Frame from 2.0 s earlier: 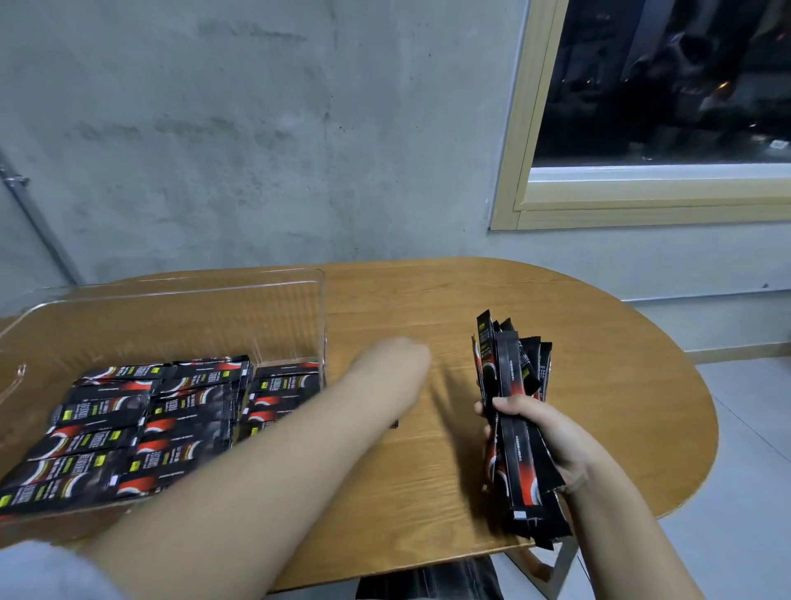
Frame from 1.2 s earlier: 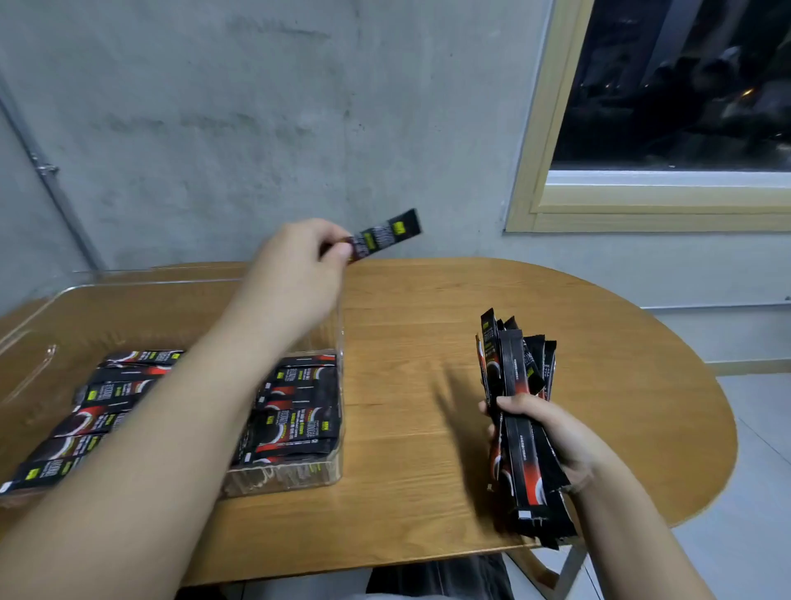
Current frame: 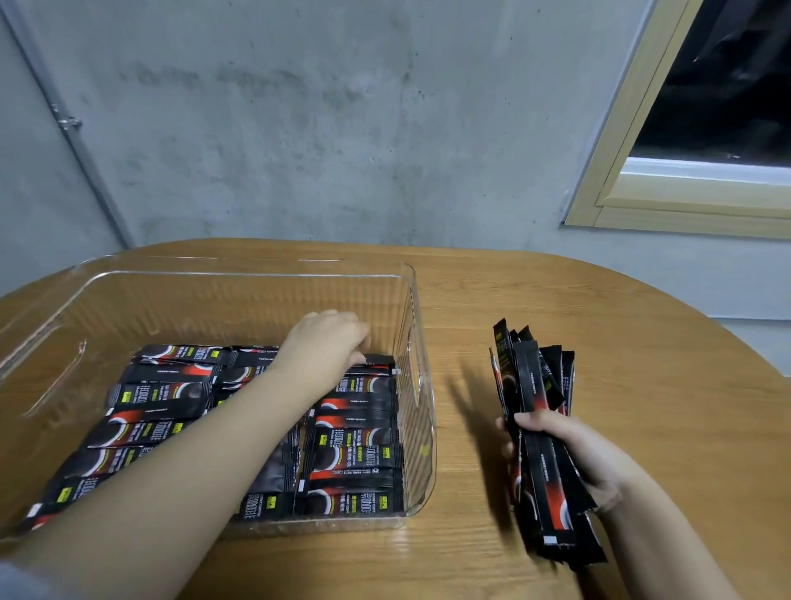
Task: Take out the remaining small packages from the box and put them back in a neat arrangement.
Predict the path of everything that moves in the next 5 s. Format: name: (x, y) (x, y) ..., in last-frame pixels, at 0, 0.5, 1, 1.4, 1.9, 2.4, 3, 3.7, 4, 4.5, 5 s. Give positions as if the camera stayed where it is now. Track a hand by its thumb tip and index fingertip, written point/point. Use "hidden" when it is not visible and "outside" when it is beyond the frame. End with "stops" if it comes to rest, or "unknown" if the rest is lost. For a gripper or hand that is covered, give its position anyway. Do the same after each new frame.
bundle of black coffee stick packets: (541, 443) (530, 450) (539, 451) (546, 449) (539, 445) (525, 433) (526, 436) (519, 436) (530, 437) (527, 427) (511, 421)
black coffee stick packet: hidden hidden hidden (478, 363) (350, 364) (359, 360) (370, 361) (366, 367) (360, 378) stops
left hand: (369, 352)/(366, 339) (393, 410)/(399, 403) (459, 349)/(474, 330) (446, 312)/(437, 315) (322, 347)/(332, 351) (345, 349)/(346, 339) (348, 345)/(347, 352) (355, 356)/(354, 362) (408, 307)/(409, 301) (461, 347)/(496, 285) (428, 318)/(446, 308)
right hand: (527, 443)/(487, 435) (510, 452)/(476, 442) (515, 456)/(479, 424) (532, 456)/(470, 431) (517, 443)/(486, 427) (499, 406)/(475, 397) (491, 414)/(470, 393) (484, 434)/(469, 429) (487, 440)/(492, 422) (481, 414)/(495, 394) (459, 397)/(456, 371)

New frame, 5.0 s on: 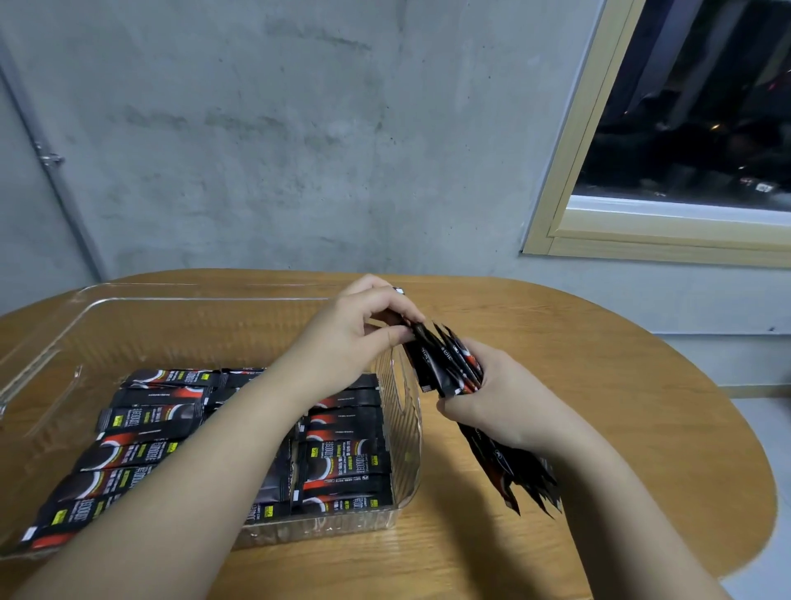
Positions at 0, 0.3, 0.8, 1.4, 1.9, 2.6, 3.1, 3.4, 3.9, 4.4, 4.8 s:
bundle of black coffee stick packets: (484, 414) (485, 419) (487, 418) (490, 423) (493, 428) (499, 435) (498, 437) (500, 438) (498, 443) (503, 446) (504, 449)
pair of black coffee stick packets: (414, 340) (402, 333) (338, 382) (341, 404) (349, 421) (347, 414) (346, 406) (347, 405) (354, 400) hidden hidden
left hand: (410, 331)/(426, 319) (385, 322)/(396, 309) (317, 368)/(319, 362) (330, 397)/(333, 390) (347, 436)/(348, 409) (330, 420)/(345, 397) (345, 400)/(352, 381) (345, 404)/(358, 384) (373, 391)/(370, 375) (456, 400)/(473, 380) (461, 384)/(461, 387)
right hand: (439, 397)/(436, 375) (440, 408)/(441, 383) (447, 409)/(461, 392) (448, 410)/(462, 394) (453, 416)/(465, 399) (459, 422)/(472, 407) (458, 424)/(469, 409) (461, 427)/(470, 409) (462, 433)/(469, 416) (469, 440)/(451, 394) (468, 442)/(453, 399)

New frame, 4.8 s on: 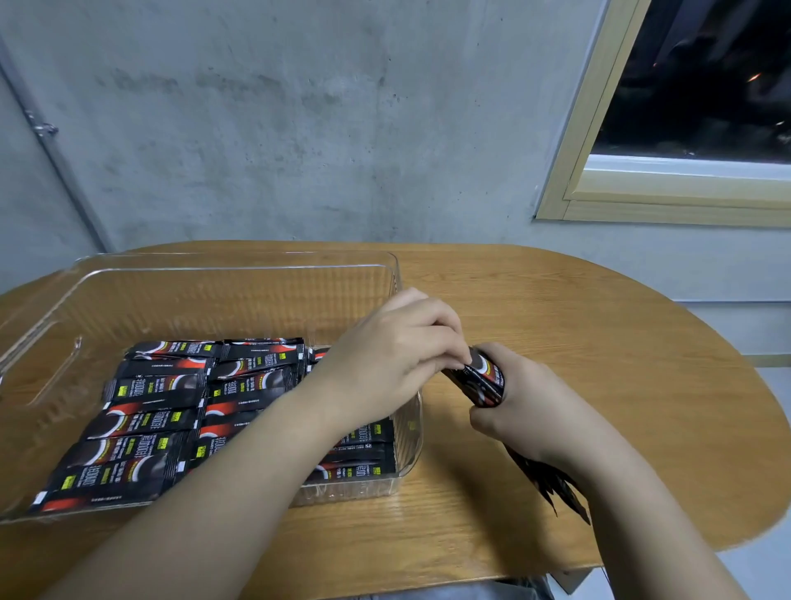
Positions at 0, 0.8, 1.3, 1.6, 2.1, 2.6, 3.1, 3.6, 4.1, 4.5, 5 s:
pair of black coffee stick packets: hidden (337, 321) (346, 406) (344, 416) (352, 435) (360, 445) (360, 444) (345, 447) stops
black coffee stick packet: hidden hidden hidden hidden hidden hidden hidden hidden (364, 353) (342, 459) (346, 418)
left hand: (464, 352)/(464, 355) (287, 304)/(300, 298) (320, 386)/(327, 387) (316, 407)/(336, 388) (325, 449)/(309, 444) (361, 466)/(355, 444) (358, 458)/(352, 444) (425, 362)/(433, 326) (317, 345)/(321, 349) (317, 452)/(314, 456) (355, 429)/(367, 395)
right hand: (472, 411)/(456, 368) (477, 411)/(469, 367) (480, 411)/(471, 369) (476, 410)/(469, 368) (480, 414)/(471, 376) (476, 414)/(468, 379) (478, 414)/(469, 379) (476, 408)/(463, 362) (483, 413)/(471, 363) stops

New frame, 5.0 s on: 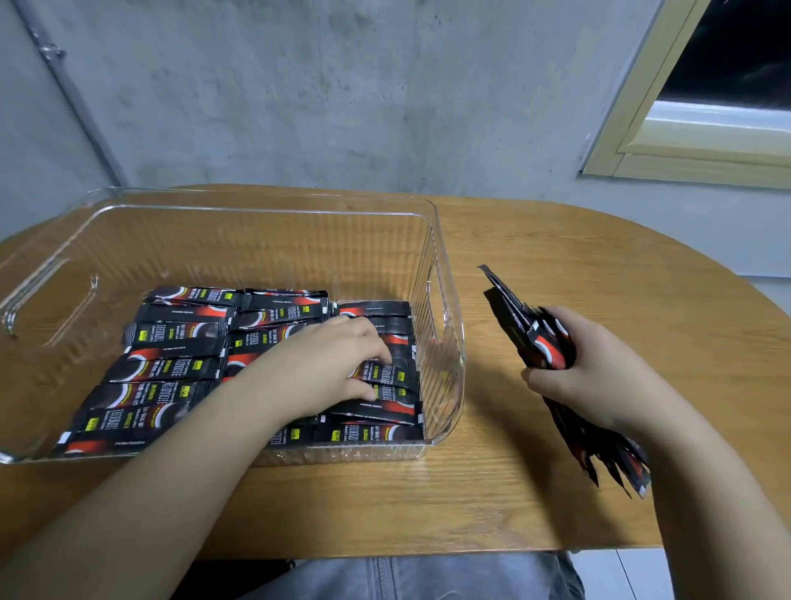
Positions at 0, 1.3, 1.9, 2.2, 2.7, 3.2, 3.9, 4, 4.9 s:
bundle of black coffee stick packets: (564, 381) (566, 387) (566, 388) (567, 388) (568, 389) (556, 400) (578, 397) (580, 397) (566, 397)
black coffee stick packet: hidden hidden hidden hidden hidden (480, 315) (382, 373) (385, 381) (387, 403)
left hand: (382, 389)/(395, 355) (375, 392)/(379, 384) (378, 371)/(406, 366) (378, 371)/(405, 364) (390, 353)/(407, 344) (459, 288)/(462, 289) (359, 360)/(356, 365) (364, 363)/(363, 368) (396, 401)/(398, 391)
right hand: (520, 372)/(518, 328) (525, 379)/(521, 327) (524, 379)/(520, 329) (525, 379)/(519, 327) (525, 381)/(519, 329) (504, 394)/(482, 338) (523, 384)/(515, 338) (527, 384)/(520, 341) (517, 385)/(508, 341)

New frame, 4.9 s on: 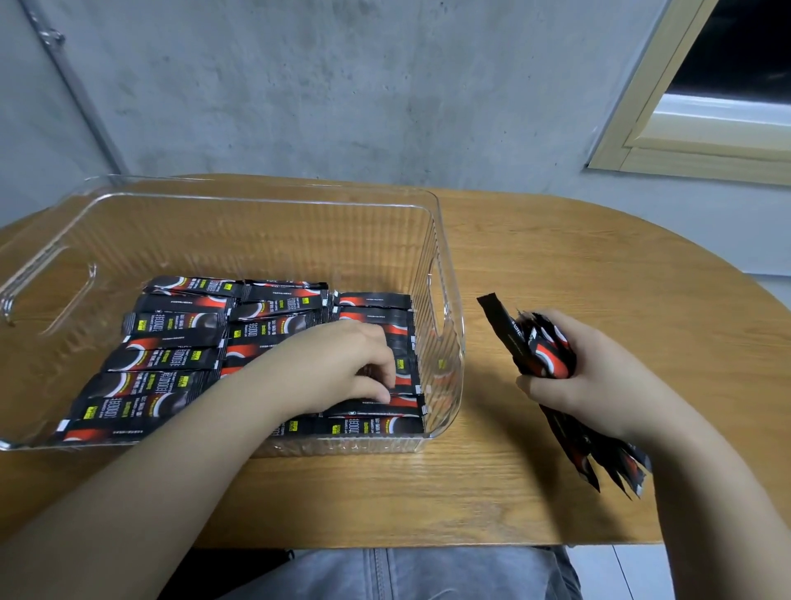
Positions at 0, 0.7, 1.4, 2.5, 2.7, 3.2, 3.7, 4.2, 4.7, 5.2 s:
bundle of black coffee stick packets: (566, 393) (564, 394) (566, 396) (563, 399) (568, 402) (556, 399) (569, 405) (570, 405) (566, 412) (554, 394)
black coffee stick packet: hidden hidden hidden hidden hidden (454, 328) (369, 271) (377, 288) hidden hidden
left hand: (395, 395)/(396, 384) (339, 427)/(342, 409) (346, 422)/(332, 421) (395, 401)/(405, 386) (392, 378)/(395, 369) (417, 288)/(423, 290) (342, 248)/(343, 255) (342, 283)/(354, 284) (439, 290)/(447, 282) (468, 304)/(485, 273)
right hand: (517, 381)/(508, 336) (516, 380)/(507, 335) (515, 383)/(509, 339) (516, 387)/(507, 340) (518, 389)/(511, 348) (491, 382)/(478, 328) (510, 386)/(504, 342) (520, 390)/(509, 345) (502, 394)/(502, 355) (481, 368)/(491, 336)

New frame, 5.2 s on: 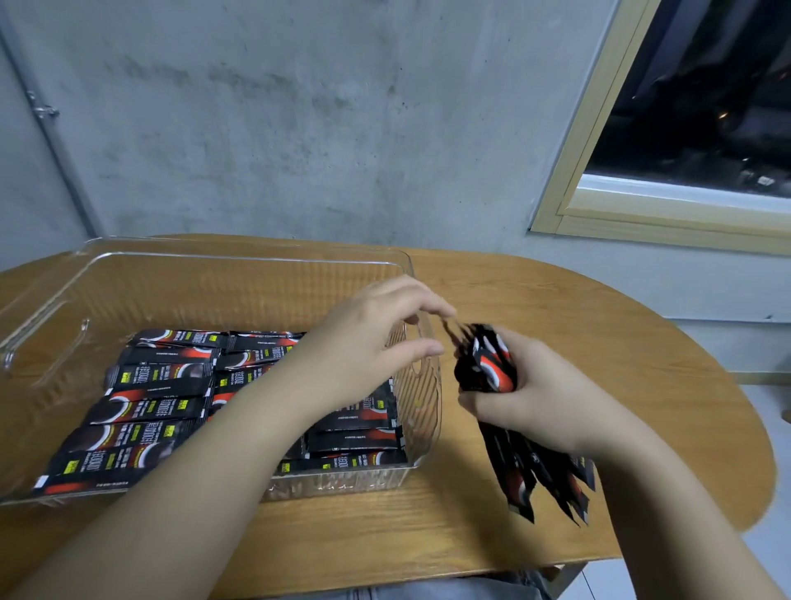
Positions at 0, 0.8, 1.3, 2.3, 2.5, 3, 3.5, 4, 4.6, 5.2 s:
bundle of black coffee stick packets: (517, 414) (484, 390) (497, 392) (539, 415) (530, 416) (529, 408) (543, 400) (497, 376) (487, 364) (490, 367)
black coffee stick packet: hidden hidden hidden hidden hidden hidden (534, 343) (445, 335) (350, 341) (360, 341)
left hand: (442, 342)/(455, 317) (431, 350)/(446, 329) (438, 352)/(454, 334) (508, 462)/(508, 403) (491, 459)/(501, 400) (495, 456)/(502, 411) (508, 418)/(511, 356) (440, 312)/(451, 312) (322, 329)/(334, 325) (358, 352)/(340, 331)
right hand: (456, 396)/(462, 369) (461, 380)/(497, 345) (475, 378)/(513, 342) (503, 411)/(537, 390) (495, 422)/(524, 398) (493, 425)/(523, 381) (520, 418)/(530, 380) (493, 413)/(480, 346) (470, 389)/(471, 336) (471, 392)/(474, 339)

